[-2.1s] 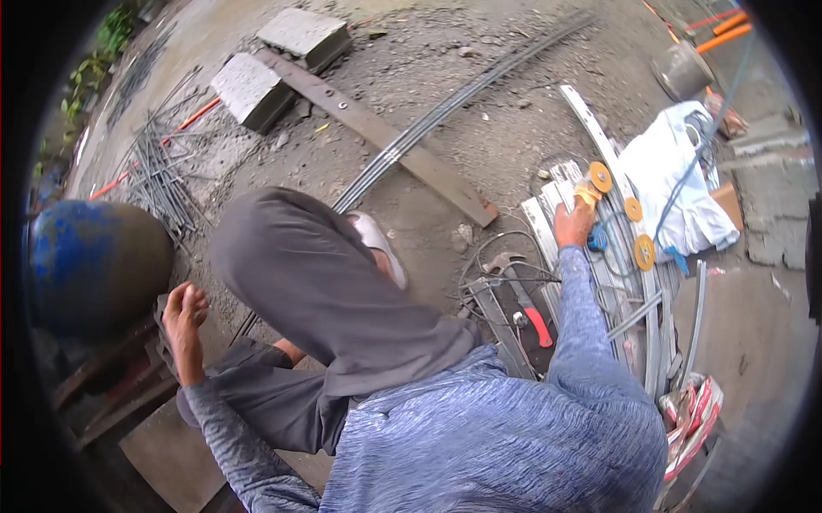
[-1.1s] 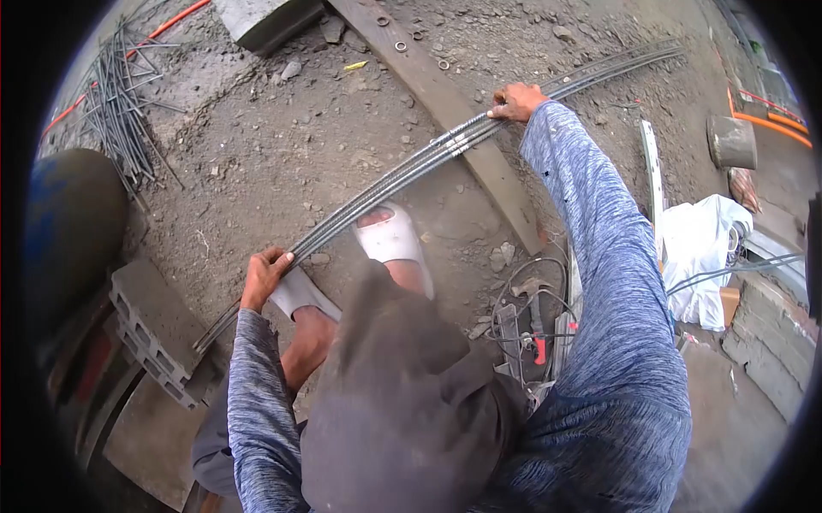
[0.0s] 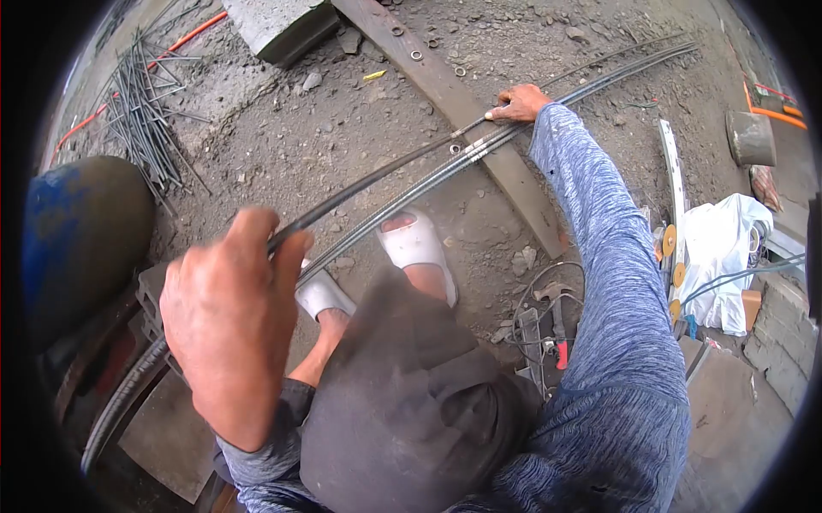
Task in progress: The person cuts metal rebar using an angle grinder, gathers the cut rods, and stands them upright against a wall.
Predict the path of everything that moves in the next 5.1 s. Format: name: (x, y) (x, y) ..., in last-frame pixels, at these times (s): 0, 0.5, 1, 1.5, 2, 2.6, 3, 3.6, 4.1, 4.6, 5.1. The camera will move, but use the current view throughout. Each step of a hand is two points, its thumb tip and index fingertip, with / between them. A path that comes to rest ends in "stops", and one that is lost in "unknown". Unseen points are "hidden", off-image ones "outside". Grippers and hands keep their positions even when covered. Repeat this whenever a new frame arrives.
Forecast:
small bunch of long rebar rods: (546, 109) (548, 106) (559, 102) (557, 107) (557, 104) (559, 105) (564, 101) (558, 107) stops
short rebar piece: (283, 233) (327, 254) (321, 233) (300, 268) (223, 284) (241, 269) (64, 168) hidden hidden hidden hidden
short rebar piece: hidden hidden hidden hidden hidden hidden hidden hidden (346, 236) (333, 255) (318, 262)
left hand: (294, 244)/(264, 239) (310, 272)/(304, 274) (288, 274)/(256, 301) (299, 273)/(292, 280) (274, 254)/(248, 275) (238, 281)/(230, 293) (95, 162)/(88, 171) (337, 252)/(330, 253) (334, 248)/(326, 253) (322, 269)/(314, 272) (304, 270)/(298, 278)
right hand: (487, 118)/(502, 105) (488, 122)/(502, 106) (486, 123)/(502, 109) (488, 122)/(506, 111) (494, 121)/(511, 111) (494, 122)/(511, 113) (493, 120)/(511, 112) (489, 118)/(503, 99) (503, 129)/(510, 111) (498, 134)/(500, 103) (493, 131)/(505, 111)

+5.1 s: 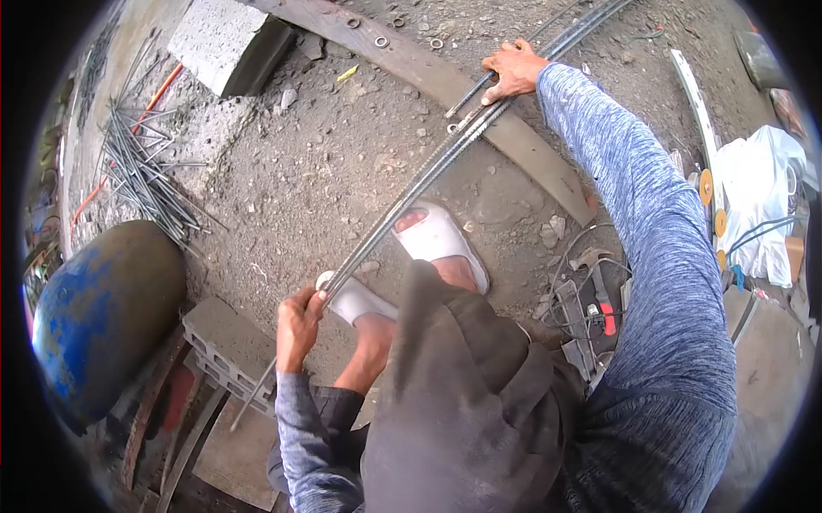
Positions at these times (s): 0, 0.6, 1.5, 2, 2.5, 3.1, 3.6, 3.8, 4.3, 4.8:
short rebar piece: (334, 282) (290, 277) hidden hidden hidden hidden hidden hidden hidden hidden
short rebar piece: hidden hidden hidden hidden (363, 257) (349, 269) (295, 244) (317, 259) (327, 266) hidden
left hand: (321, 294)/(319, 300) (295, 276)/(289, 285) (142, 230)/(140, 226) (357, 265)/(351, 266) (349, 267)/(350, 278) (338, 276)/(338, 295) (313, 238)/(278, 251) (319, 259)/(309, 273) (316, 282)/(316, 287) (198, 224)/(194, 216)

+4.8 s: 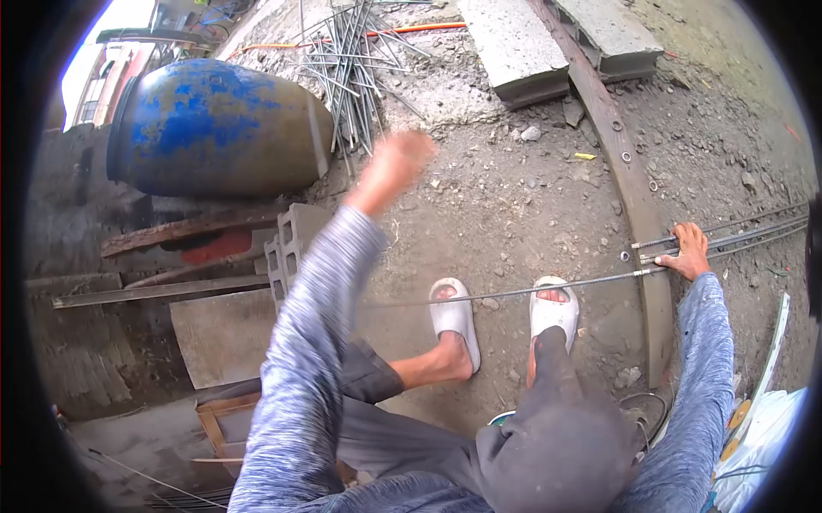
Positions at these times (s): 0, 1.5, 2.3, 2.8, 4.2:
small bunch of long rebar rods: (717, 242) (721, 247) (723, 242) (734, 244) (731, 240)
short rebar piece: (495, 295) (486, 285) (442, 286) (484, 277) (453, 156)
left hand: (424, 161)/(420, 151) (451, 301)/(437, 307) (445, 297)/(419, 301) (444, 297)/(437, 293) (491, 208)/(467, 210)

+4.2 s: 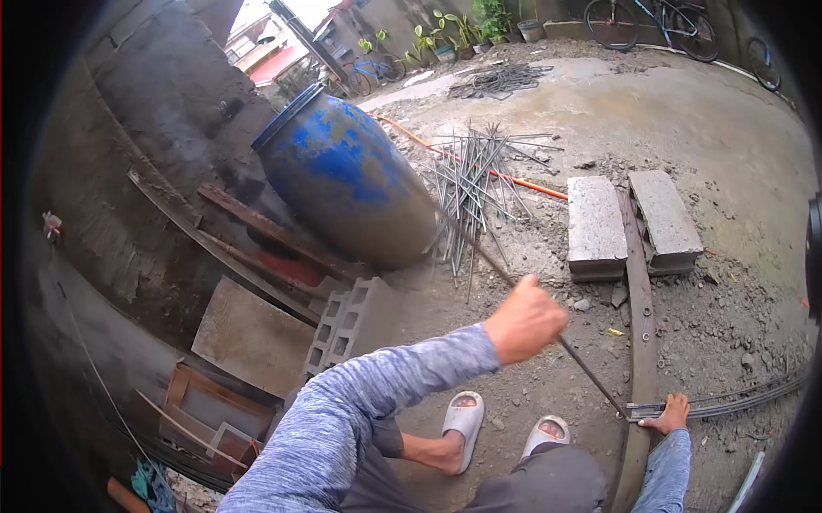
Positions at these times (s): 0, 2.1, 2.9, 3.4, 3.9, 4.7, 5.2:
small bunch of long rebar rods: (713, 407) hidden (501, 355) hidden hidden hidden hidden

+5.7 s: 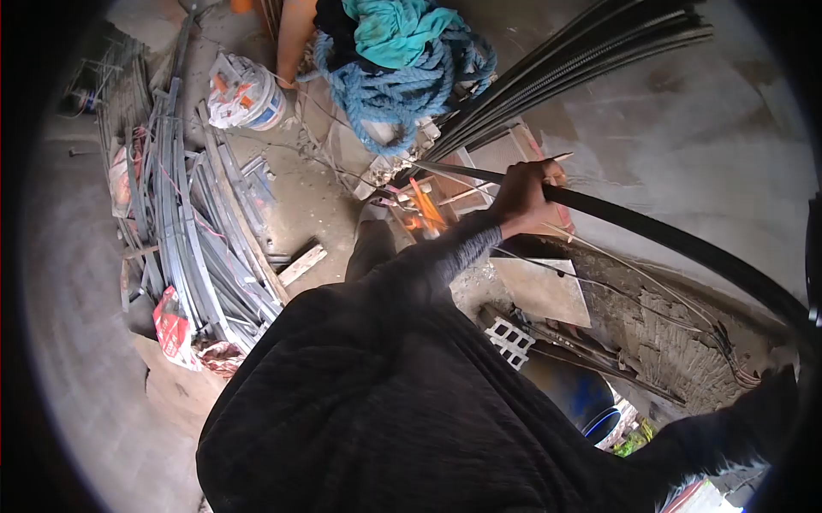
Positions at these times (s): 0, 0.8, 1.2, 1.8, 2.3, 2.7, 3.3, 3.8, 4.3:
small bunch of long rebar rods: (604, 210) (585, 51) hidden hidden hidden hidden hidden hidden hidden
large bundle of dark rebar rods: (527, 83) (527, 83) (562, 60) (574, 71) (553, 61) (547, 55) stops
left hand: (556, 197)/(560, 180) (288, 162)/(277, 157) (300, 202)/(291, 194) (576, 52)/(559, 10) (611, 46)/(611, 37) (607, 44)/(606, 31) (607, 42)/(605, 33) (603, 37)/(598, 31) (597, 37)/(592, 29)

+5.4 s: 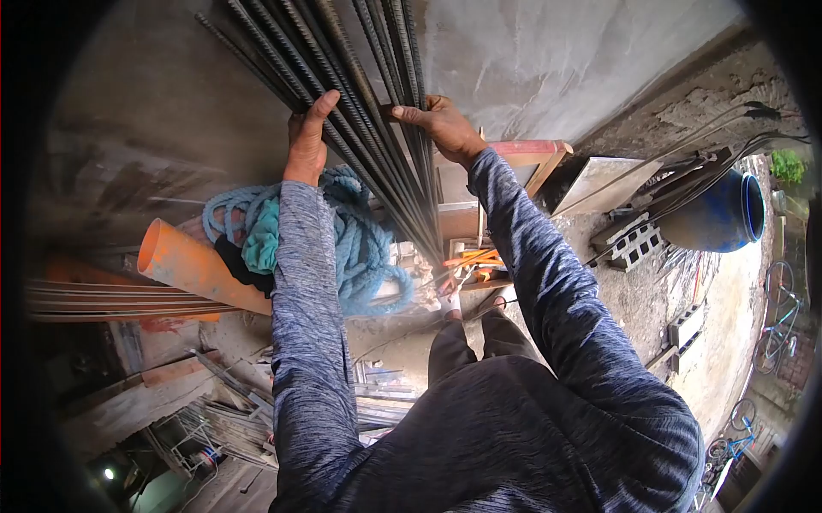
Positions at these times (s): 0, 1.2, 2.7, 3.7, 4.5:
right hand: (394, 111)/(391, 111) (391, 109)/(396, 96) (409, 94)/(410, 95) (400, 97)/(391, 90) (387, 99)/(378, 95)

